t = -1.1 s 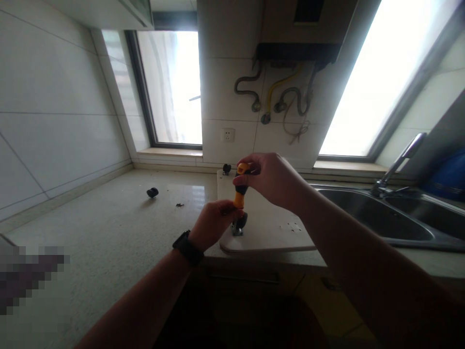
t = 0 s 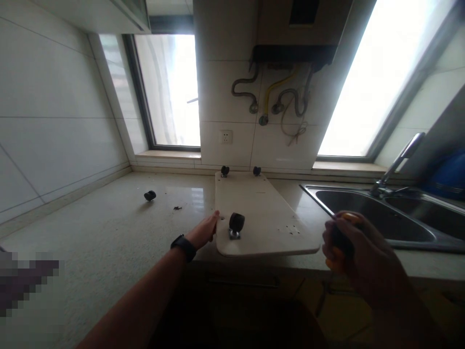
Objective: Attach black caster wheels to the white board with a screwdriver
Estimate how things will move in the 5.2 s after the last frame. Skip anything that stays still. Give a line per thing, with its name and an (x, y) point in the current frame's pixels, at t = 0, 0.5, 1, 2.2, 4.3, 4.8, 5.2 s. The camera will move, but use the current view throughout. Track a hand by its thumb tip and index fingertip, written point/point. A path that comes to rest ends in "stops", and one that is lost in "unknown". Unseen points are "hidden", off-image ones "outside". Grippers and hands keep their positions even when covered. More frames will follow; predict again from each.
yellow and black screwdriver: (335, 258) (338, 274) (343, 260) (293, 225) hidden hidden (344, 276)
white board: (262, 215) (261, 216) (261, 217) (253, 210) stops
black caster wheel: (236, 224) (248, 232) (265, 238) (277, 226) (280, 229) stops
left hand: (219, 210)/(218, 228) (230, 223)/(229, 240) (245, 230)/(239, 252) (174, 220)/(173, 221) (175, 208)/(174, 210) stops
right hand: (330, 218)/(333, 222) (322, 245)/(326, 243) (322, 233)/(324, 232) (286, 234)/(274, 216) unknown

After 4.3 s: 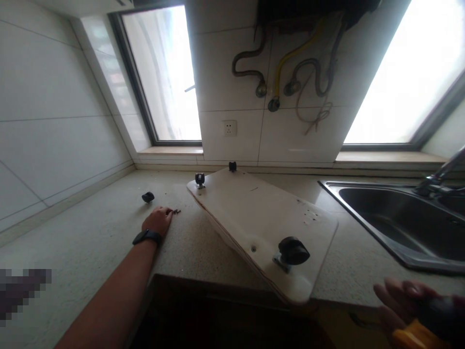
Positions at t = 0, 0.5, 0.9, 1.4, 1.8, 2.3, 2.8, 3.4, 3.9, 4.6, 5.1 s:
yellow and black screwdriver: hidden hidden (395, 341) (364, 326) outside outside outside outside outside outside (364, 254)
small screw: hidden hidden hidden hidden hidden (219, 337) hidden hidden (227, 307) (271, 289) (273, 248)
left hand: (173, 211)/(173, 213) (174, 211)/(173, 212) (171, 212)/(169, 212) (205, 275)/(205, 277) (217, 335)/outside (218, 331)/outside (222, 329)/(218, 339) (225, 322)/(224, 334) (229, 311)/(228, 315) (269, 301)/(266, 303) (274, 258)/(274, 262)

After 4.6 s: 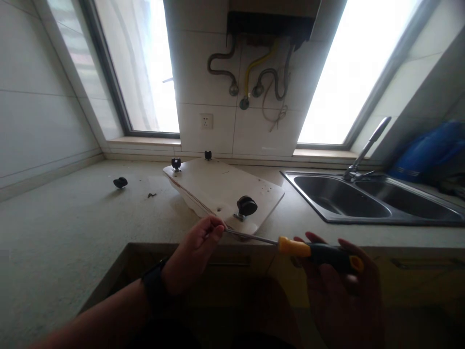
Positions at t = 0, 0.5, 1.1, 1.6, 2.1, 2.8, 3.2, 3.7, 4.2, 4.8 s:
yellow and black screwdriver: (298, 249) (270, 176) (237, 168) (237, 168) (242, 168) (239, 169) (240, 169) (244, 168) (241, 169) (240, 168)
small screw: (228, 229) (233, 205) (236, 214) (235, 214) (236, 213) (235, 216) (235, 216) hidden hidden hidden
left hand: (223, 226)/(222, 233) (230, 206)/(231, 210) (234, 211)/(234, 215) (236, 211)/(235, 215) (235, 211)/(235, 214) (195, 222)/(209, 211) stops
right hand: (320, 262)/(339, 245) (278, 171)/(295, 144) (232, 159)/(229, 134) (242, 150)/(232, 129) (235, 151)/(239, 139) (244, 150)/(227, 133) (232, 149)/(241, 144) (234, 155)/(238, 141) (231, 153)/(237, 144) (231, 151)/(237, 144)

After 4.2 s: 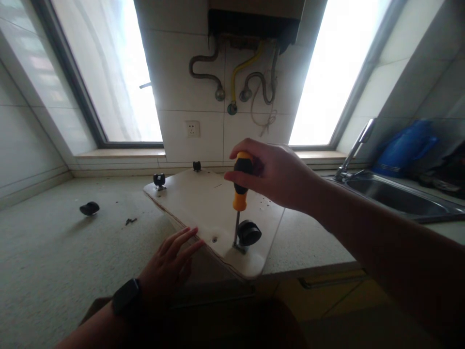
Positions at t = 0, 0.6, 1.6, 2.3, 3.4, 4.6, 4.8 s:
right hand: (225, 176)/(232, 162) (226, 174)/(233, 162) (220, 187)/(234, 165) (218, 190)/(241, 166) (232, 189)/(217, 162) (231, 178)/(217, 154) (234, 184)/(220, 162)

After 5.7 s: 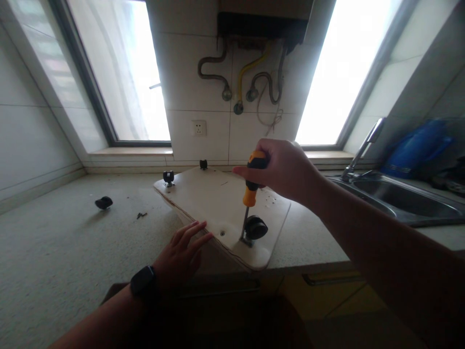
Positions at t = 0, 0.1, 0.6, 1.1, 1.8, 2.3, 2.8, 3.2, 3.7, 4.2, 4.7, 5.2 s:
yellow and black screwdriver: (251, 193) (250, 192) (247, 193) (245, 192) (239, 193) (243, 192) (239, 196) (239, 196) (236, 194) (238, 195) (238, 195) (240, 184)
right hand: (232, 172)/(258, 166) (232, 168)/(248, 162) (232, 175)/(253, 164) (250, 182)/(237, 159) (238, 183)/(223, 150) (227, 182)/(241, 160) (239, 189)/(224, 164) (227, 188)/(234, 165) (233, 188)/(222, 152) (233, 188)/(228, 158) (229, 186)/(231, 157) (233, 176)/(235, 140)

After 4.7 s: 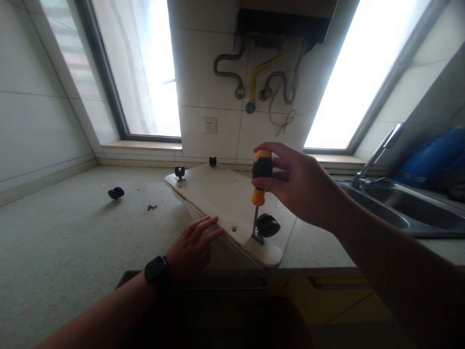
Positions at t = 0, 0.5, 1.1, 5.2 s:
yellow and black screwdriver: (259, 192) (262, 180) (324, 222) (310, 264)
white board: (234, 205) (234, 205) (234, 205) (235, 217)
black caster wheel: (267, 227) (267, 227) (267, 227) (190, 216)
left hand: (205, 244)/(222, 231) (205, 244)/(222, 231) (206, 244)/(224, 232) (189, 208)/(197, 197)
right hand: (250, 182)/(252, 153) (256, 172)/(260, 136) (305, 195)/(308, 191) (313, 224)/(304, 242)

